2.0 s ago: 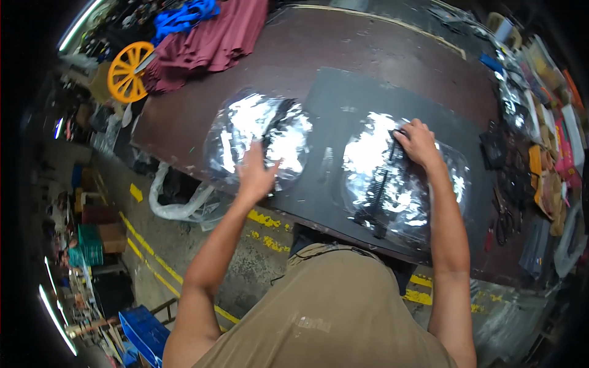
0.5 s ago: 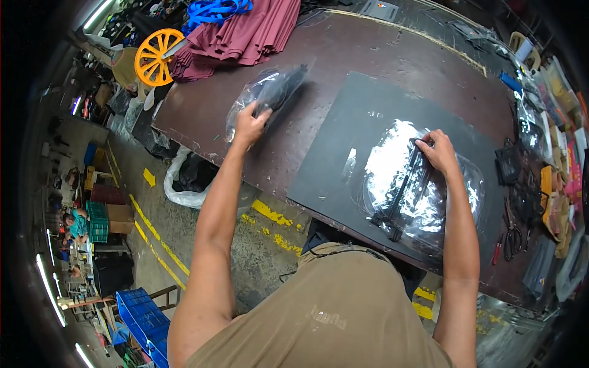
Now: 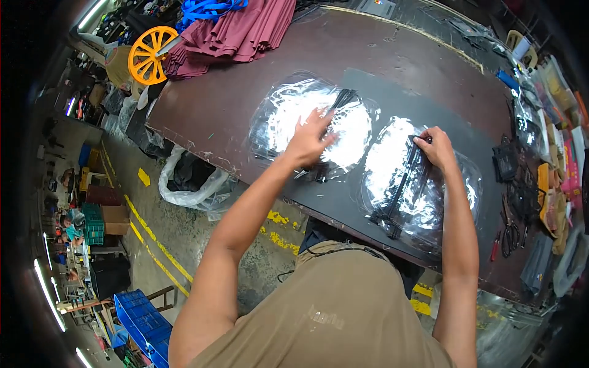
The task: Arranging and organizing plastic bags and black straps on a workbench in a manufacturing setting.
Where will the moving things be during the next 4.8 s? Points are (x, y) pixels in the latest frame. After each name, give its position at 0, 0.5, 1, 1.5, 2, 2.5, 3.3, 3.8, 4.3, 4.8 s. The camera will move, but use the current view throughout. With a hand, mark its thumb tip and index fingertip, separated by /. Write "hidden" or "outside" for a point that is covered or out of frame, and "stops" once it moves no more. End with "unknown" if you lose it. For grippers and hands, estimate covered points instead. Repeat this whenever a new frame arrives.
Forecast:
bundle of clear zippered plastic bags: (311, 127) (309, 122) (324, 126) stops
clear bag with black zipper: hidden (418, 181) (441, 190) (294, 118) (298, 122) (298, 122) hidden hidden hidden hidden
clear bag with black zipper: hidden hidden hidden hidden (417, 184) (421, 183) (286, 125) (283, 110) (296, 124) hidden
clear bag with black zipper: hidden hidden hidden hidden hidden hidden hidden (417, 182) (418, 183) (368, 131)
left hand: (337, 138)/(331, 113) (350, 150)/(334, 115) (430, 184)/(434, 173) (275, 100)/(271, 99) (276, 95)/(263, 76) (417, 154)/(417, 130) (263, 100)/(261, 101) (262, 76)/(266, 74) (273, 88)/(264, 75) (346, 115)/(349, 92)
right hand: (417, 140)/(424, 136) (423, 134)/(429, 132) (480, 164)/(490, 149) (448, 165)/(453, 156) (416, 142)/(425, 137) (436, 139)/(441, 136) (409, 137)/(416, 136) (415, 136)/(426, 134) (428, 149)/(437, 146) (462, 96)/(465, 88)

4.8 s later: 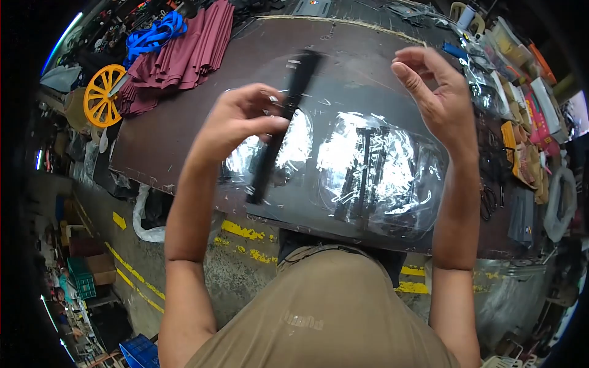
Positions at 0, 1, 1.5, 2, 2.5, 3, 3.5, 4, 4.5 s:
clear bag with black zipper: (308, 133) (247, 144) hidden hidden hidden hidden hidden hidden hidden
clear bag with black zipper: hidden (377, 171) (344, 164) (246, 143) (248, 138) (223, 143) hidden hidden hidden
clear bag with black zipper: hidden hidden hidden (375, 175) (374, 168) (357, 173) (241, 135) (244, 142) (247, 139)
left hand: (281, 124)/(281, 101) (273, 110)/(266, 90) (312, 143)/(321, 123) (220, 127)/(216, 121) (225, 117)/(221, 111) (345, 183)/(361, 139) (215, 112)/(209, 107) (212, 124)/(204, 124) (211, 120)/(194, 104)
right hand: (394, 76)/(398, 67) (379, 129)/(382, 125) (399, 79)/(398, 81) (365, 140)/(374, 132) (373, 136)/(380, 126) (365, 124)/(370, 101) (372, 131)/(374, 127) (387, 142)/(390, 129) (387, 129)/(392, 125)

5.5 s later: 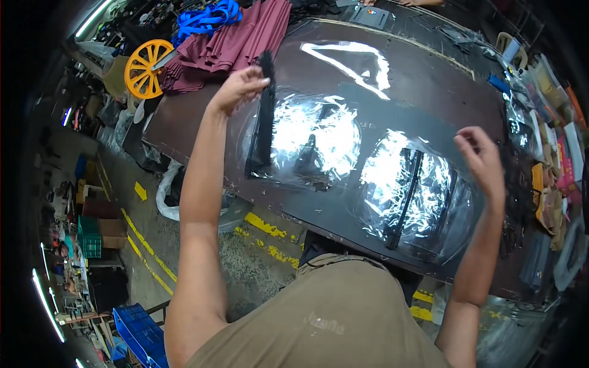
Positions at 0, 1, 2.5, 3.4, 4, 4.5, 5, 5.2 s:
clear bag with black zipper: (304, 120) (299, 140) hidden hidden hidden hidden hidden hidden
clear bag with black zipper: (420, 197) (422, 198) (323, 131) (307, 137) (307, 137) (307, 137) (307, 137) hidden
clear bag with black zipper: hidden hidden hidden (411, 199) (425, 203) (397, 238) (283, 101) (281, 118)
left hand: (268, 80)/(264, 80) (409, 160)/(405, 129) (272, 87)/(277, 68) (323, 116)/(315, 91) (410, 185)/(409, 178) (389, 249)/(389, 244) (208, 61)/(216, 46) (248, 67)/(250, 63)
right hand: (458, 140)/(460, 136) (432, 151)/(435, 152) (416, 176)/(421, 158) (418, 178)/(421, 165) (485, 140)/(458, 163) (420, 182)/(417, 191) (455, 192)/(449, 196) (464, 201)/(466, 206)

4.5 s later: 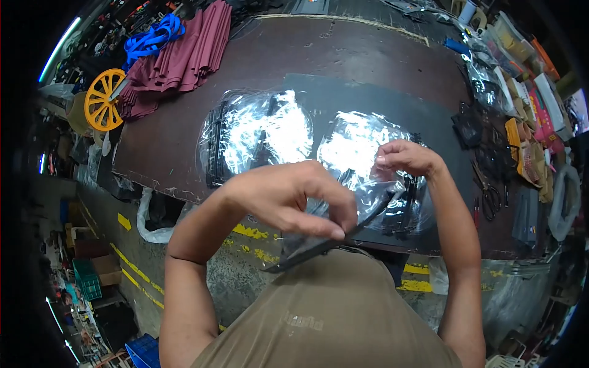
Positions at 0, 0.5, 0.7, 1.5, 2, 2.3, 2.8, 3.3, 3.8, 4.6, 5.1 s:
stack of clear zippered plastic bags: (375, 173) (375, 173) (375, 173) (375, 173) (375, 173) (375, 173) (375, 173) (382, 172) (394, 159) (383, 178) (380, 177)
clear bag with black zipper: (350, 225) (217, 109) (228, 124) (247, 142) hidden hidden hidden hidden hidden hidden hidden
clear bag with black zipper: hidden (368, 180) (368, 180) (376, 179) (269, 128) (252, 138) stops
left hand: (339, 240)/(339, 234) (136, 93)/(142, 76) (187, 82)/(188, 77) (332, 153)/(338, 105) (227, 114)/(224, 100) (219, 115)/(217, 107) (216, 116)/(208, 98) (370, 133)/(375, 118) (353, 194)/(345, 171) (373, 180)/(373, 162) (364, 164)/(356, 139)
right hand: (379, 160)/(378, 169) (422, 163)/(417, 168) (434, 170)/(437, 175) (409, 174)/(405, 162) (401, 109)/(400, 88) (397, 122)/(397, 116) (419, 148)/(420, 142) (374, 232)/(374, 215) (443, 181)/(436, 179) (381, 137)/(371, 121) (368, 132)/(364, 123)

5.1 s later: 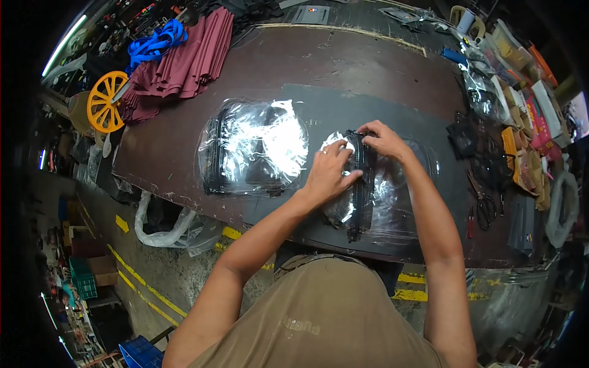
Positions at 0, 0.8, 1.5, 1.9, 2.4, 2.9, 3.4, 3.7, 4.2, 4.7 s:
clear bag with black zipper: (377, 184) (375, 191) (243, 142) (249, 148) (252, 144) (252, 144) hidden hidden hidden hidden
clear bag with black zipper: hidden hidden hidden (373, 181) (374, 185) (371, 196) (252, 150) (252, 150) (254, 147) hidden
clear bag with black zipper: hidden hidden hidden hidden hidden hidden (376, 186) (378, 183) (394, 196) (254, 148)
left hand: (358, 174)/(350, 149) (375, 169)/(375, 159) (215, 110)/(213, 104) (219, 130)/(217, 123) (295, 124)/(292, 102) (335, 181)/(338, 171) (218, 128)/(218, 126) (219, 131)/(219, 128) (361, 212)/(376, 165) (220, 122)/(219, 119)
right hand: (363, 142)/(359, 133) (394, 153)/(397, 146) (406, 152)/(405, 147) (370, 147)/(366, 137) (378, 144)/(380, 140) (441, 133)/(437, 120) (374, 142)/(372, 135) (377, 139)/(380, 134) (414, 163)/(419, 151) (383, 135)/(381, 130)

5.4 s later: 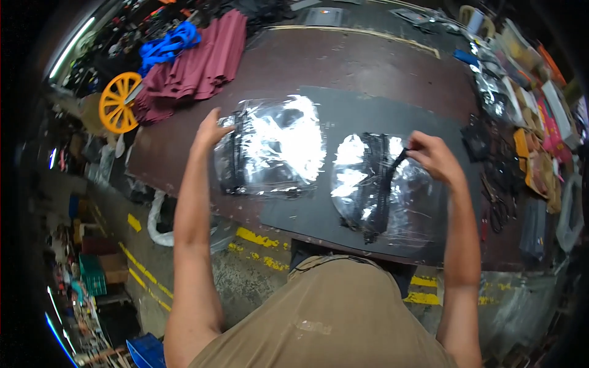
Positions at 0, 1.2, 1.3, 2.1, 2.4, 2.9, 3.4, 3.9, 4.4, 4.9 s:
clear bag with black zipper: (398, 188) (272, 149) (272, 149) hidden hidden hidden hidden hidden hidden hidden
clear bag with black zipper: hidden (393, 184) (393, 184) (329, 145) (268, 149) (262, 138) (272, 146) hidden hidden hidden
clear bag with black zipper: hidden hidden hidden hidden (385, 186) (385, 183) (408, 197) (356, 172) (271, 150) (269, 150)
left hand: (232, 125)/(222, 110) (227, 129)/(216, 117) (225, 124)/(212, 110) (274, 122)/(279, 116) (229, 130)/(230, 128) (228, 104)/(232, 103) (238, 117)/(226, 105) (313, 146)/(317, 139) (231, 130)/(230, 133) (291, 131)/(281, 105)
right hand: (409, 154)/(414, 148) (387, 137)/(385, 131) (387, 136)/(386, 131) (441, 98)/(428, 100) (372, 143)/(368, 138) (381, 141)/(385, 137) (420, 165)/(423, 159) (366, 99)/(370, 87) (372, 135)/(373, 134) (389, 142)/(392, 140)

